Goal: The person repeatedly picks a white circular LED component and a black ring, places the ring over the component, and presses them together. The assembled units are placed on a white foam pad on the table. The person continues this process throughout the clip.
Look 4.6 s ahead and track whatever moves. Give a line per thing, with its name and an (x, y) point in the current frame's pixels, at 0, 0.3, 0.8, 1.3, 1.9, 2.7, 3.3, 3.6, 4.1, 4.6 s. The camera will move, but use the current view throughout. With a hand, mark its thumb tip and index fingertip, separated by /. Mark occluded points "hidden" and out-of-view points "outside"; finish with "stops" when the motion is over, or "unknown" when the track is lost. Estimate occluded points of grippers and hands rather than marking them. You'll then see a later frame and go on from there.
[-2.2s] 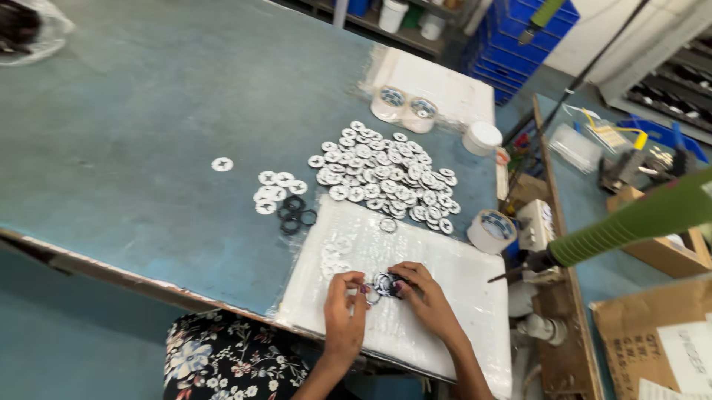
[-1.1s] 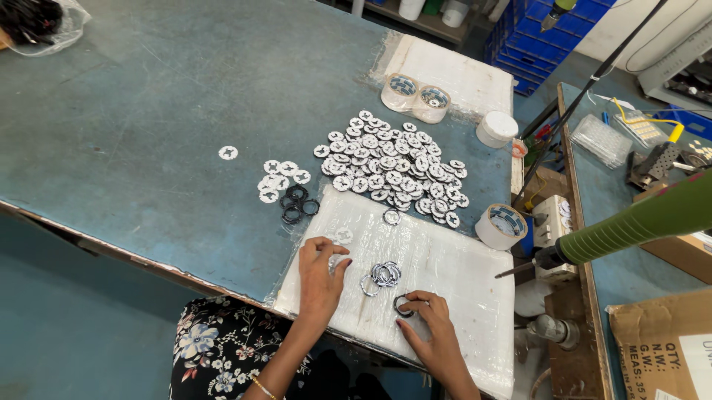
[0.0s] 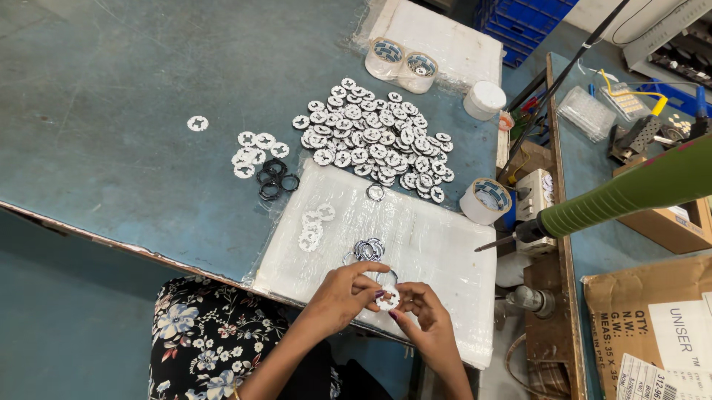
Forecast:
white LED disc: (387, 298) (392, 313) (418, 301) (419, 304) (420, 301) (398, 304) (396, 307) (395, 313) stops
black ring: (386, 279) (386, 279) (386, 279) (388, 296) (392, 301) (394, 307) (394, 307) (391, 312) (391, 316) (394, 318)
left hand: (379, 291)/(386, 271) (376, 305)/(381, 285) (388, 310)/(388, 272) (392, 315)/(389, 278) (394, 320)/(387, 285) (389, 331)/(385, 274) (389, 332)/(387, 280) (390, 333)/(387, 281) (386, 329)/(387, 277) (384, 328)/(386, 272)
right hand: (390, 314)/(394, 288) (393, 328)/(397, 300) (412, 315)/(430, 291) (419, 320)/(425, 294) (419, 317)/(425, 290) (407, 322)/(392, 295) (405, 329)/(393, 295) (401, 334)/(396, 300) (394, 339)/(394, 306) (393, 335)/(398, 302)

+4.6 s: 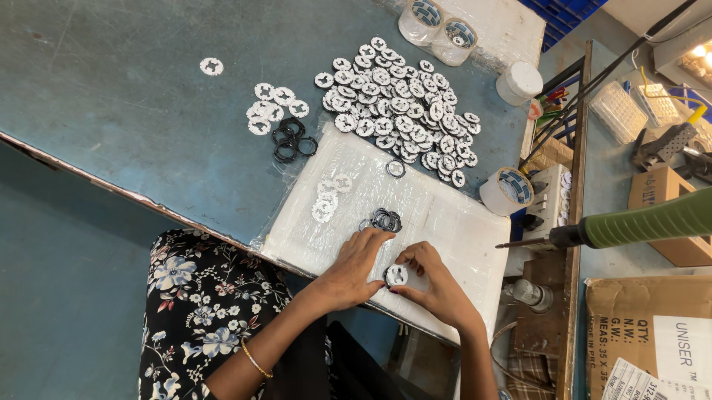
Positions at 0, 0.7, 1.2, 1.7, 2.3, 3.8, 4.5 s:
left hand: (382, 286)/(390, 233) (384, 287)/(392, 235) (375, 269)/(389, 245) (379, 255)/(386, 259) (378, 262)/(388, 258) (376, 276)/(387, 252) (375, 274)/(388, 248)

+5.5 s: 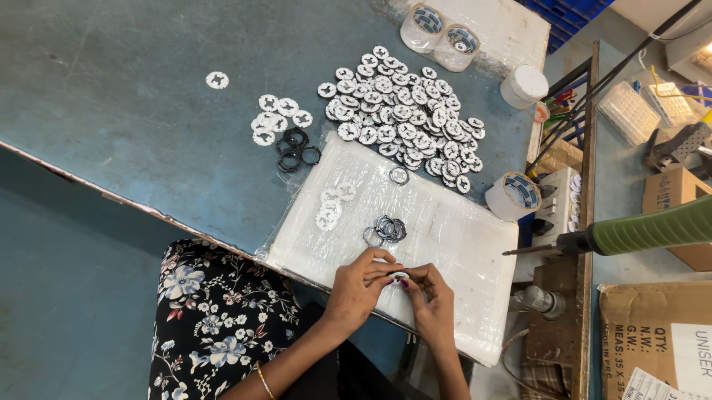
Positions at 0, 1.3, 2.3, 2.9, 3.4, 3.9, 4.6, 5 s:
white LED disc: (398, 277) (417, 250) hidden hidden hidden hidden hidden hidden
black ring: (398, 273) (417, 250) hidden hidden hidden hidden hidden hidden
white LED disc: (326, 221) (326, 221) (326, 221) (347, 219) (381, 233) (415, 270) (444, 273) (443, 271)
black ring: hidden hidden (402, 223) (412, 274) (427, 249) (410, 259) (411, 265) (410, 268)
left hand: (391, 278)/(392, 261) (402, 266)/(401, 236) (353, 228)/(338, 200) (348, 230)/(336, 212) (372, 250)/(360, 232) (398, 291)/(402, 260) (413, 282)/(406, 252) (410, 285)/(404, 254)
right hand: (407, 281)/(406, 276) (428, 253)/(425, 251) (393, 234)/(400, 208) (413, 273)/(412, 267) (424, 254)/(426, 248) (416, 282)/(410, 265) (440, 290)/(442, 260) (436, 291)/(437, 262)

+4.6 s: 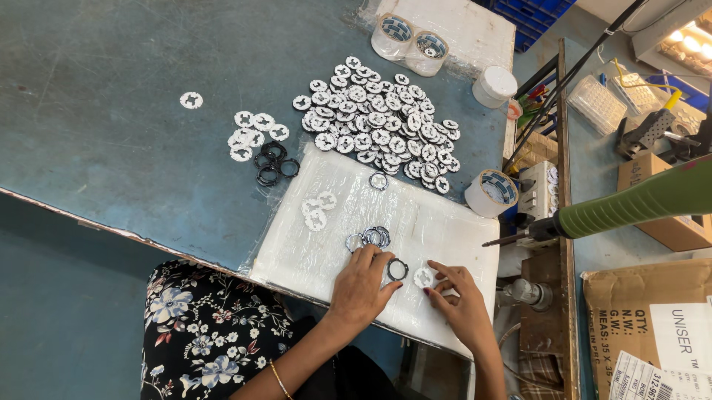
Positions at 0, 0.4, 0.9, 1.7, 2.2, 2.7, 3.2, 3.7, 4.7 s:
white LED disc: (424, 278) (422, 277) (422, 278) (402, 280) (393, 282) (395, 285) (395, 284) (390, 278) (388, 280)
left hand: (400, 287)/(391, 257) (398, 289)/(389, 259) (402, 296)/(394, 262) (398, 307)/(389, 261) (397, 316)/(389, 259) (396, 318)/(391, 262) (397, 318)/(391, 264) (385, 277)/(385, 272) (383, 284)/(384, 271)
right hand: (427, 292)/(428, 262) (423, 293)/(423, 265) (421, 293)/(427, 270) (402, 294)/(408, 269) (392, 296)/(401, 268) (393, 298)/(404, 270) (393, 298)/(402, 272) (386, 290)/(399, 263) (397, 279)/(393, 278)

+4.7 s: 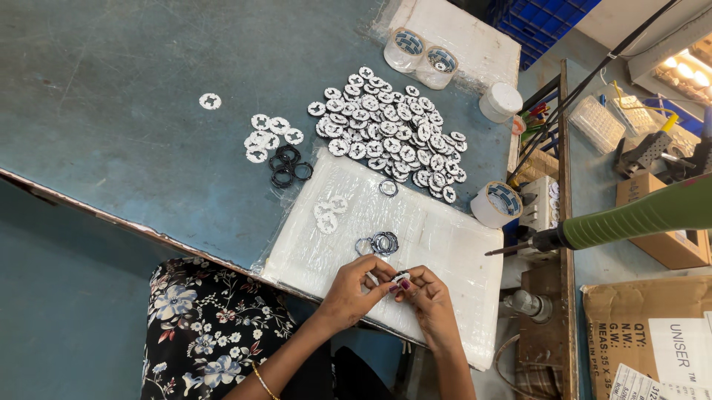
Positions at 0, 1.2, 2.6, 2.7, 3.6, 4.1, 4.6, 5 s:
white LED disc: (399, 282) (393, 282) (398, 174) stops
black ring: (400, 277) (394, 280) (398, 175) stops
left hand: (393, 286)/(393, 274) (389, 280)/(391, 276) (364, 258)/(366, 242) (350, 252)/(350, 229) (339, 234)/(329, 212) stops
right hand: (405, 282)/(401, 281) (399, 287)/(399, 285) (382, 260)/(389, 231) (380, 257)/(386, 230) (381, 247)/(384, 240) (378, 251)/(382, 243) (380, 258)/(384, 244) (378, 257)/(380, 248)

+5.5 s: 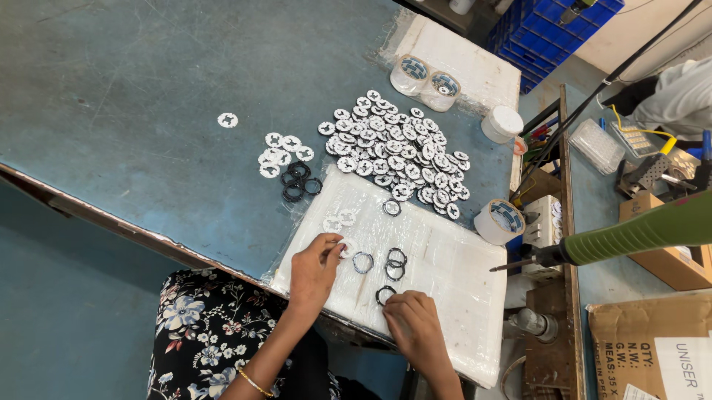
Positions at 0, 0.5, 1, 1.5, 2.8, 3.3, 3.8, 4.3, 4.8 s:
white LED disc: (345, 248) (383, 298) (400, 300) (420, 294) (389, 300) stops
left hand: (341, 248)/(339, 240) (381, 292)/(385, 276) (397, 289)/(399, 274) (376, 309)/(377, 283) (379, 324)/(383, 276) (378, 324)/(382, 277) (376, 317)/(382, 286) stops
right hand: (387, 318)/(388, 311) (389, 306)/(387, 283) (401, 317)/(402, 287) (417, 307)/(426, 286) (392, 319)/(388, 289) stops

